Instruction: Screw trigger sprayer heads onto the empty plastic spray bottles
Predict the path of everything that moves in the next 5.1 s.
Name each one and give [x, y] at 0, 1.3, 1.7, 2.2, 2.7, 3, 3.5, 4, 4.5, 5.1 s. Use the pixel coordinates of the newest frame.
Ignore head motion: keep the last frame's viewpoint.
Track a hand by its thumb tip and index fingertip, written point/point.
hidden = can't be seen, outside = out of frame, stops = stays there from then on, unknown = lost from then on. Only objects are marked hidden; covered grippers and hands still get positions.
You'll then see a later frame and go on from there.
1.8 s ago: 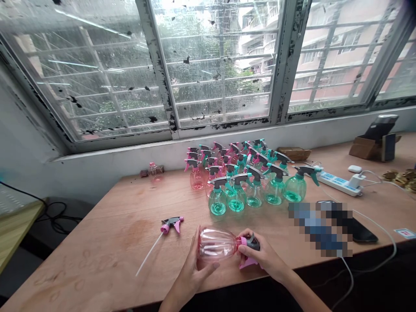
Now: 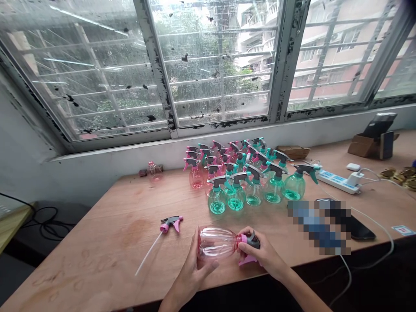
clear pink plastic bottle: [217, 243] [217, 245] [216, 243] [216, 242] [216, 244] [216, 244] [218, 249] [212, 265] [208, 278] [208, 283]
pink and grey trigger sprayer head: [250, 244] [250, 246] [249, 246] [249, 246] [249, 247] [249, 247] [251, 248] [250, 270] [251, 282] [252, 288]
left hand: [215, 259]/[200, 227] [214, 259]/[201, 226] [215, 261]/[200, 226] [212, 258]/[195, 225] [213, 261]/[196, 225] [212, 258]/[199, 225] [213, 262]/[203, 228] [192, 257]/[199, 232] [208, 306]/[206, 262] [202, 282]/[203, 253]
right hand: [238, 244]/[240, 242] [238, 247]/[241, 246] [238, 247]/[241, 245] [237, 247]/[240, 246] [238, 248]/[240, 247] [237, 248]/[241, 247] [240, 248]/[244, 249] [236, 284]/[236, 269] [235, 262]/[235, 287] [232, 271]/[233, 295]

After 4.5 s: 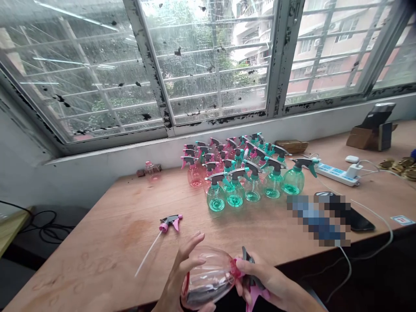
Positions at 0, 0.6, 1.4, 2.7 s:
clear pink plastic bottle: [207, 277] [208, 282] [213, 288] outside
pink and grey trigger sprayer head: [251, 279] [252, 285] [257, 285] [246, 306]
left hand: [208, 306]/[205, 262] [201, 283]/[202, 252] outside/[205, 272] outside/[200, 294]
right hand: [235, 260]/[235, 285] [232, 269]/[234, 292] [240, 271]/[241, 288] [223, 275]/[226, 302]

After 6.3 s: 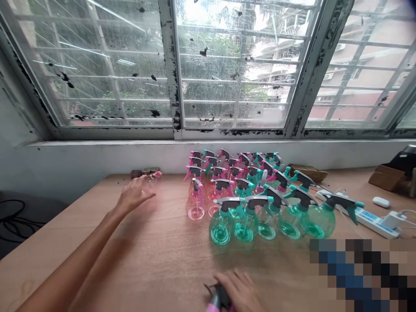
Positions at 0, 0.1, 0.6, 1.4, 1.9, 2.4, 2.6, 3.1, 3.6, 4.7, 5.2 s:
clear pink plastic bottle: [147, 184] [140, 202] outside outside [226, 311] [225, 311] outside outside outside stops
pink and grey trigger sprayer head: [220, 297] [241, 300] [320, 281] outside [275, 298] outside [278, 311] outside outside outside outside
left hand: [154, 189]/[147, 178] [151, 202]/[142, 185] outside/[194, 296] outside/[203, 276] outside/[207, 274] unknown
right hand: [221, 306]/[213, 277] outside/[224, 284] [309, 278]/[307, 256] outside/[256, 298] [267, 292]/[261, 286] outside/[254, 306] outside/[257, 308] outside/[254, 309] outside/[257, 307] outside/[258, 309] outside/[258, 308]

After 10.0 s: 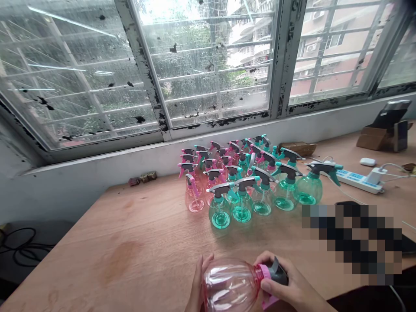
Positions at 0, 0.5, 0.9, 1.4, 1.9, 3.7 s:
left hand: [209, 288]/[206, 249] [204, 265]/[211, 247] [198, 259]/[211, 249] [201, 260]/[209, 246] [199, 260]/[207, 246] [210, 280]/[214, 251]

